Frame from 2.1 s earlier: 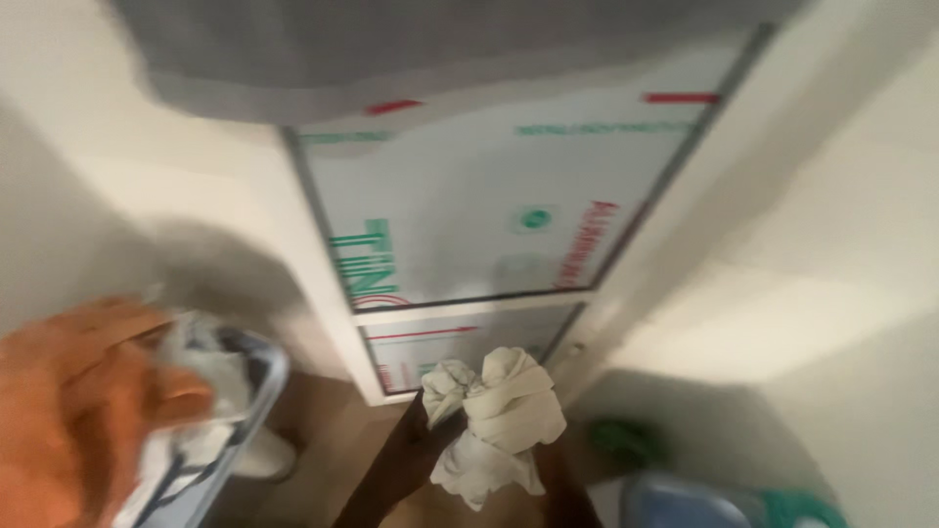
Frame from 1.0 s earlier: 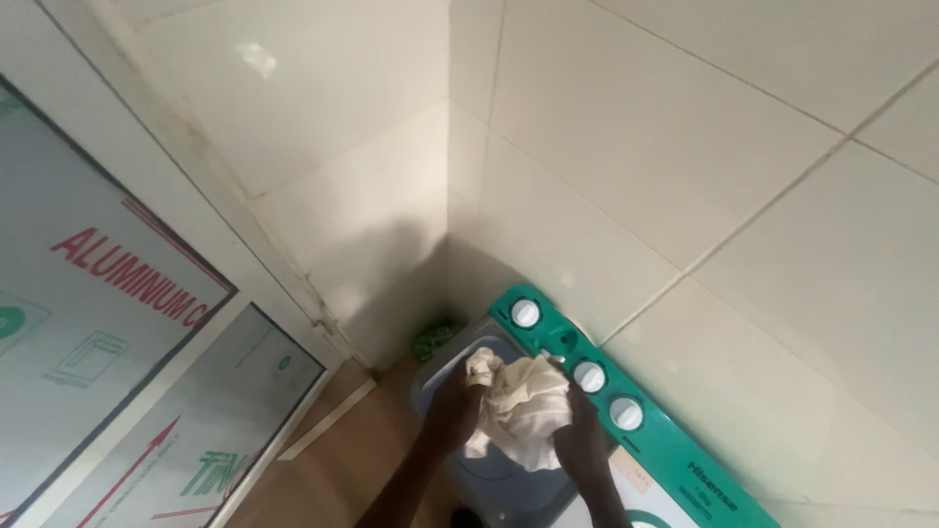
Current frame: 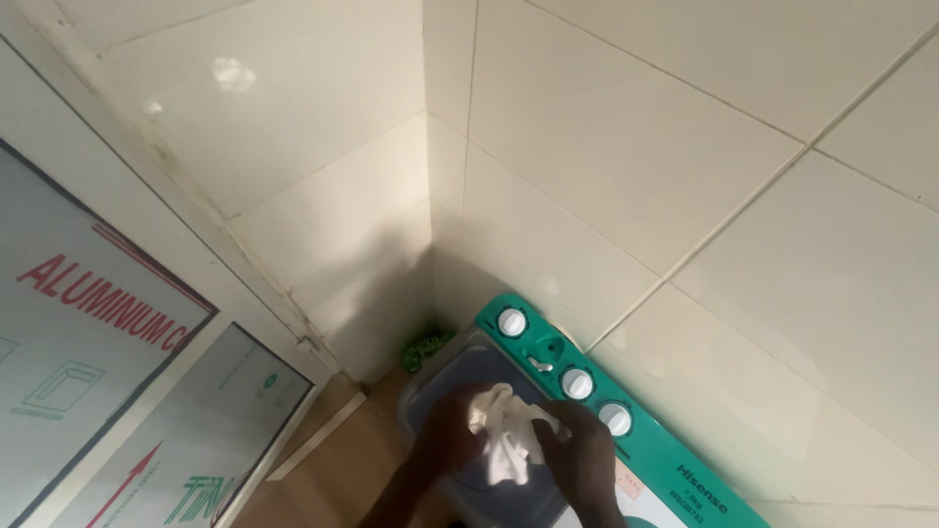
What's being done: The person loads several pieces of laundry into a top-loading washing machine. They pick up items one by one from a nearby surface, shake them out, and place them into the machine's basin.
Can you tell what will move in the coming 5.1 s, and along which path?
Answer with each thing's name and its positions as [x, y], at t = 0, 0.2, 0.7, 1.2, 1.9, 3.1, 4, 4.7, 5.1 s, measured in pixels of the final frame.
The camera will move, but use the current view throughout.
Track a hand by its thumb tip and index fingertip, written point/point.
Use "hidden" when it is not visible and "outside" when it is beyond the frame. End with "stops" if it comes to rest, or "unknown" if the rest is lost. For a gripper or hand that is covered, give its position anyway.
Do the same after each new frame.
small white cloth: [508, 431] [519, 447] [529, 443] [517, 452] hidden hidden hidden hidden hidden
left hand: [484, 430]/[486, 386] [502, 443]/[498, 409] [499, 420]/[504, 410] [494, 406]/[500, 398] [495, 449]/[501, 408] outside outside unknown
right hand: [540, 424]/[545, 406] [532, 418]/[537, 406] [561, 412]/[561, 391] [541, 431]/[547, 403] [524, 443]/[528, 420] outside outside outside outside

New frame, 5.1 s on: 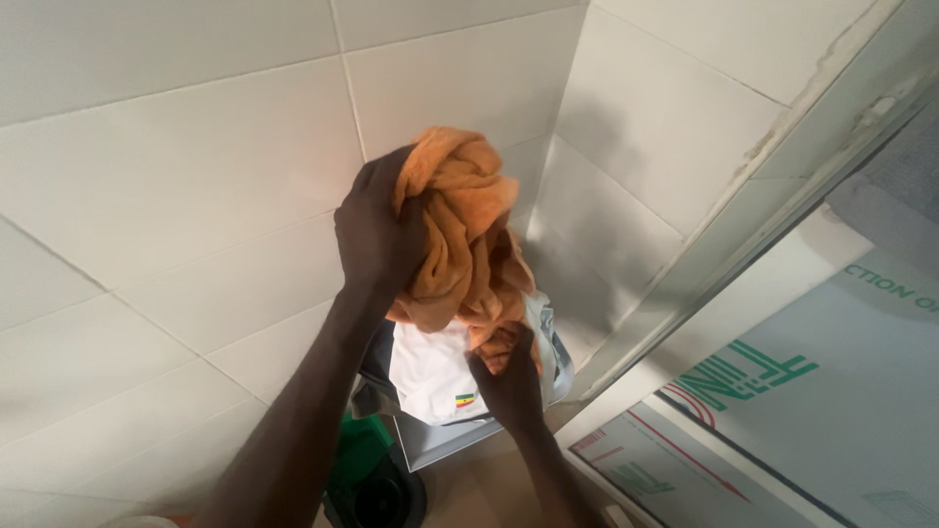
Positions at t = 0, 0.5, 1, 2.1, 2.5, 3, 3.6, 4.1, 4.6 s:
orange towel: [459, 235] [506, 239] [619, 320] outside outside outside outside outside outside
left hand: [411, 194]/[412, 147] [462, 202]/[451, 149] [562, 285]/[553, 197] outside outside outside outside outside outside
right hand: [469, 357]/[505, 323] [480, 300]/[556, 233] [579, 337]/[669, 277] outside outside outside outside outside outside

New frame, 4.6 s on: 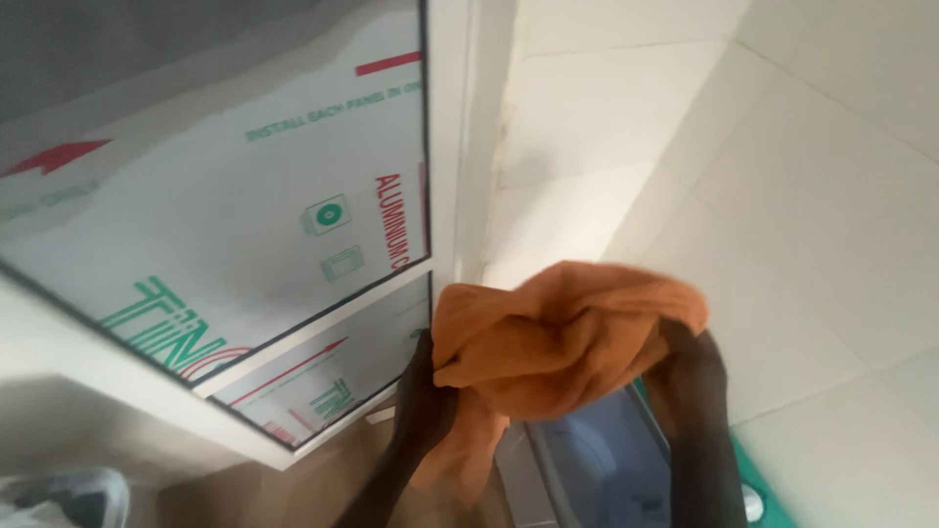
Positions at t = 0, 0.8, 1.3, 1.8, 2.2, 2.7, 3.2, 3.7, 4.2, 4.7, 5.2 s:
orange towel: [546, 349] [638, 381] [647, 432] [646, 446] [639, 436] [640, 438] [640, 459] [545, 488] [545, 488] [545, 488] hidden
left hand: [455, 356]/[454, 338] [604, 335]/[609, 322] [593, 358]/[597, 349] [607, 386]/[610, 375] [617, 386]/[619, 370] [642, 398]/[649, 381] [662, 411]/[665, 397] [662, 444]/[668, 420] [642, 428]/[642, 395] [519, 410]/[514, 370] [324, 455]/[301, 406]
right hand: [674, 312]/[650, 292] [648, 448]/[656, 418] [691, 465]/[709, 440] [708, 476]/[692, 463] [664, 475]/[672, 462] [646, 482]/[642, 473] [663, 466]/[668, 454] [664, 473]/[669, 454] [653, 442]/[652, 418] [535, 405]/[529, 385] [343, 434]/[332, 409]

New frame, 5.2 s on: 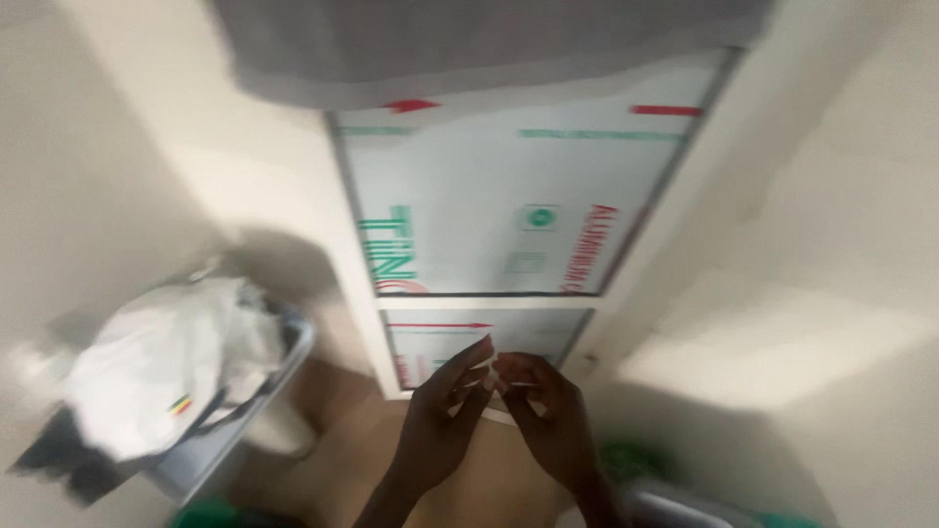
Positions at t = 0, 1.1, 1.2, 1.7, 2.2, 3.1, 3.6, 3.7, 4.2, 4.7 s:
white jersey with dark trim: [159, 367] [107, 334] [123, 332] [104, 305] [135, 299] [356, 291] [468, 375] [490, 384] [551, 382] [599, 407]
left hand: [485, 389]/[483, 341] [160, 340]/[137, 331] [168, 349]/[139, 339] [73, 286]/[78, 287] [103, 326]/[115, 325] [299, 329]/[346, 337] [413, 340]/[440, 347] [439, 344]/[464, 353] [513, 343]/[532, 344] [566, 365]/[586, 367]
right hand: [503, 382]/[503, 357] [183, 361]/[177, 339] [188, 365]/[181, 343] [183, 361]/[207, 288] [222, 258]/[202, 256] [384, 256]/[364, 240] [527, 340]/[521, 317] [540, 347]/[535, 324] [593, 416]/[592, 387] [619, 485]/[622, 449]

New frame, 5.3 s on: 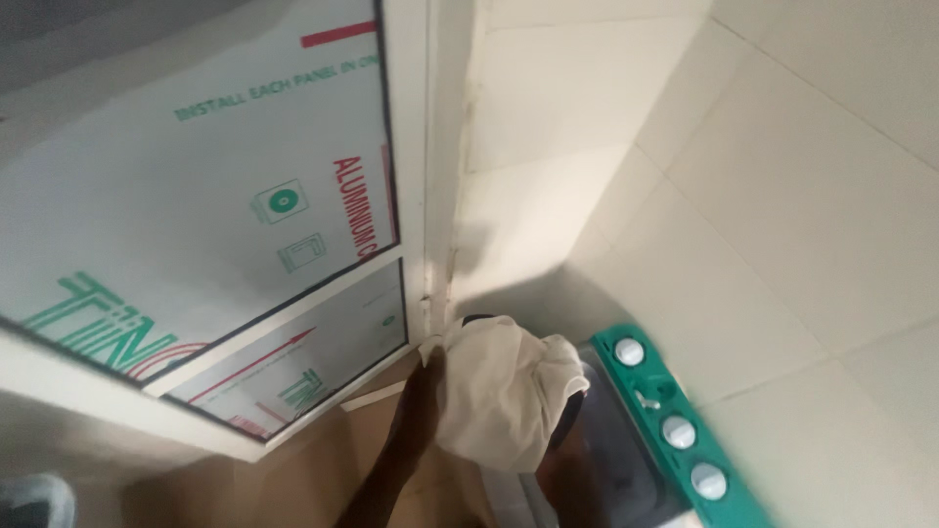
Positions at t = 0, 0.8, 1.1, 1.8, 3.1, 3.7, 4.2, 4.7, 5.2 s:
white jersey with dark trim: [502, 393] [597, 414] [647, 426] [614, 421] [654, 425] [671, 417] [719, 413] [534, 467] [534, 467]
left hand: [437, 354]/[454, 356] [552, 365]/[547, 367] [585, 359]/[583, 368] [594, 368]/[579, 373] [635, 384]/[630, 376] [667, 350]/[673, 343] [707, 320]/[720, 306] [671, 378]/[676, 362] [630, 390]/[622, 383]
right hand: [514, 423]/[532, 380] [681, 433]/[652, 397] [642, 440]/[700, 407] [655, 447]/[651, 446] [687, 420]/[696, 402] [691, 417]/[720, 431] [752, 434]/[779, 452] [716, 426]/[714, 416] [714, 436]/[674, 427]

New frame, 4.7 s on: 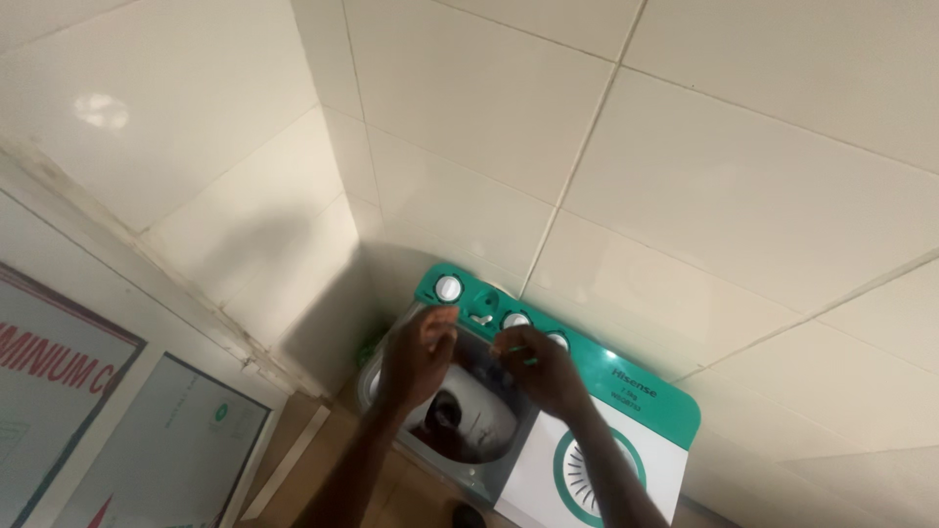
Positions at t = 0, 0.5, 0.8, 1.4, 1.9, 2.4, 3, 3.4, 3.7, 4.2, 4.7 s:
left hand: [449, 333]/[451, 312] [428, 363]/[434, 352] [376, 362]/[422, 343] [327, 403]/[376, 372] [225, 480]/[269, 430] outside outside outside outside unknown
right hand: [502, 352]/[501, 343] [511, 359]/[493, 362] [550, 357]/[489, 347] [488, 366]/[431, 357] [366, 386]/[315, 396] outside outside outside outside outside outside

